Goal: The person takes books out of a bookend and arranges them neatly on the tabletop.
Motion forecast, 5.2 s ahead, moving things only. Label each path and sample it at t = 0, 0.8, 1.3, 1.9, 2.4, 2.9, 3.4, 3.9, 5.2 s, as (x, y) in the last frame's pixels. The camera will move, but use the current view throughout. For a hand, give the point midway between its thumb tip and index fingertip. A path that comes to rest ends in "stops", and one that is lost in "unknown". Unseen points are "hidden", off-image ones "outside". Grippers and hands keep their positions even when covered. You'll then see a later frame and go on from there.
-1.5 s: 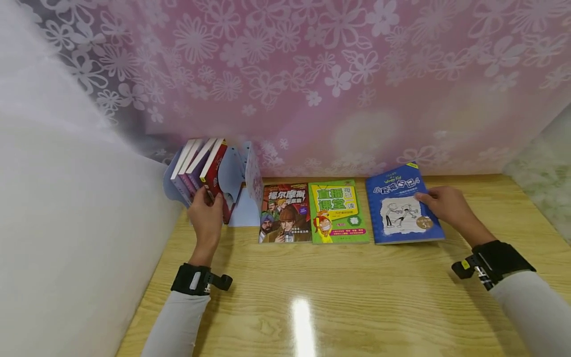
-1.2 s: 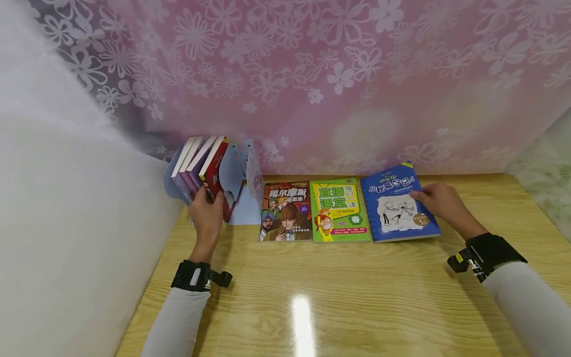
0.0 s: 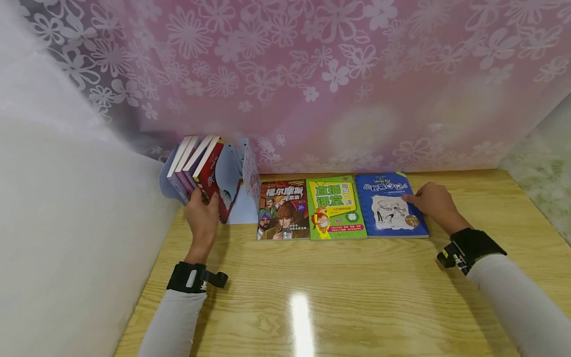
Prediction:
red Wimpy Kid book: (212, 178) (208, 188) (209, 195) (205, 202) (199, 207) (211, 217) (230, 221) (255, 223) (312, 251)
left hand: (217, 190) (212, 197) (209, 202) (204, 208) (196, 215) (203, 223) (222, 226) (243, 230) (293, 249)
right hand: (411, 201) (416, 197) (402, 201) (394, 204) (389, 207) (383, 209) (370, 221) (358, 229) (346, 251)

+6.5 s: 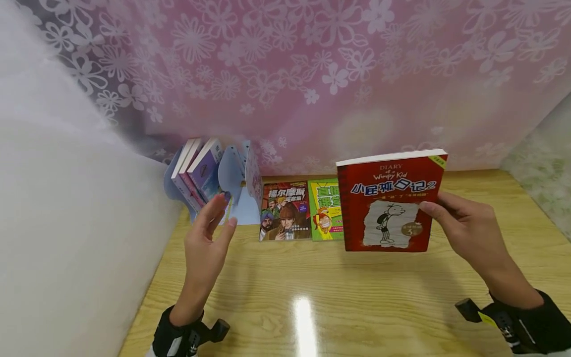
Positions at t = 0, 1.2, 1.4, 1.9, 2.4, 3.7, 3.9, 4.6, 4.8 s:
red Wimpy Kid book: (390, 202) (466, 185) (471, 187) (471, 195) (463, 195) (453, 206) stops
left hand: (231, 208) (209, 192) (210, 192) stops
right hand: (426, 200) (509, 175) (512, 176) (509, 182) (494, 185) (482, 203) (481, 203) (476, 204) (477, 201)

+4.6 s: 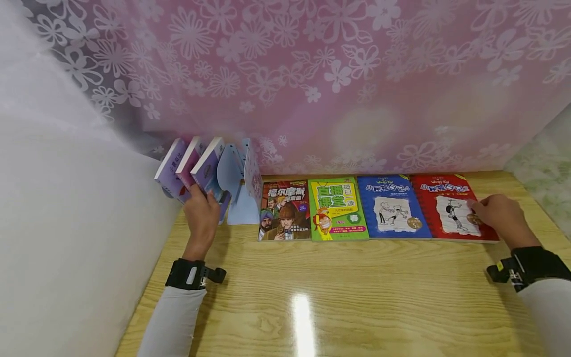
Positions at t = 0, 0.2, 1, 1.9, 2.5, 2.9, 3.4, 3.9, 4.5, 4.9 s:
purple and white book with boat cover: (210, 176) (210, 176) (209, 183) (202, 194) (196, 199) (205, 203) (221, 210) (253, 216) (287, 227) (305, 238)
left hand: (210, 187) (211, 187) (211, 195) (200, 205) (191, 212) (197, 217) (213, 224) (240, 228) (272, 236) (288, 241)
right hand: (479, 206) (479, 203) (446, 192) (436, 198) (421, 204) (408, 210) (392, 216) (372, 226) (355, 234) (346, 239)

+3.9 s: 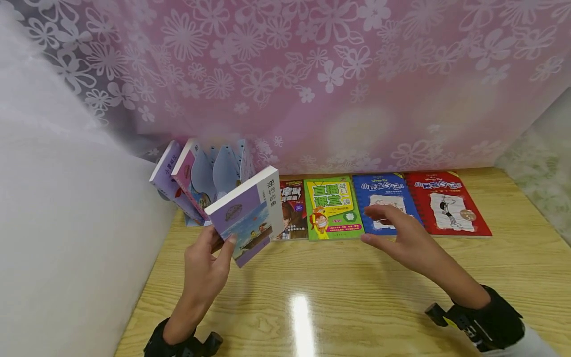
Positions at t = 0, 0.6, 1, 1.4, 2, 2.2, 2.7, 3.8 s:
purple and white book with boat cover: (249, 216) (283, 227) (301, 237) (313, 246) (319, 248) (322, 249) (341, 245) (414, 253)
left hand: (237, 228) (269, 236) (284, 241) (294, 247) (299, 251) (302, 254) (285, 236) (209, 188)
right hand: (367, 224) (351, 232) (342, 237) (340, 237) (345, 240) (350, 242) (368, 240) (439, 240)

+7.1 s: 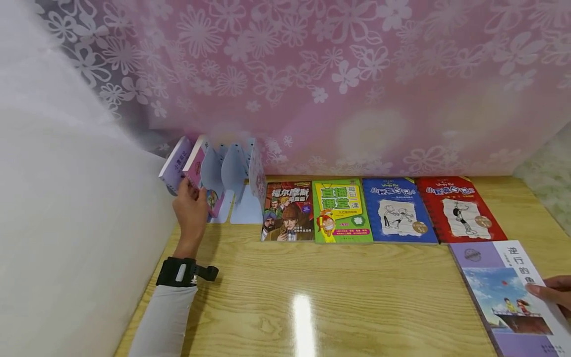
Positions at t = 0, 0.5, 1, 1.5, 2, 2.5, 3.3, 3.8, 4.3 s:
pink and white book with colorful cover: (200, 176) (200, 177) (199, 179) (199, 185) (197, 191) (193, 201) (201, 213) (217, 219) (247, 223)
left hand: (204, 181) (204, 182) (201, 183) (198, 189) (194, 195) (187, 205) (192, 220) (208, 226) (232, 228)

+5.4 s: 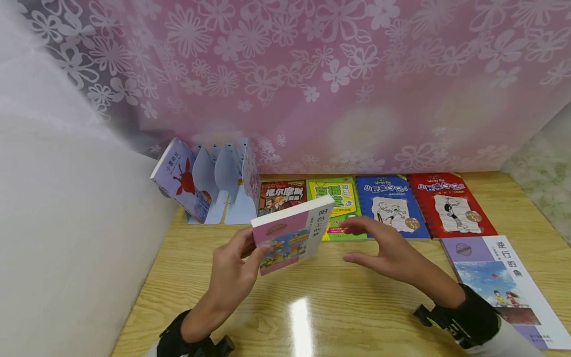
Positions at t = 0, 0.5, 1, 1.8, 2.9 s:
pink and white book with colorful cover: (292, 235) (306, 240) (312, 242) (328, 235) (374, 245)
left hand: (273, 237) (286, 242) (290, 240) (290, 229) (224, 188)
right hand: (347, 240) (341, 239) (340, 238) (360, 235) (403, 239)

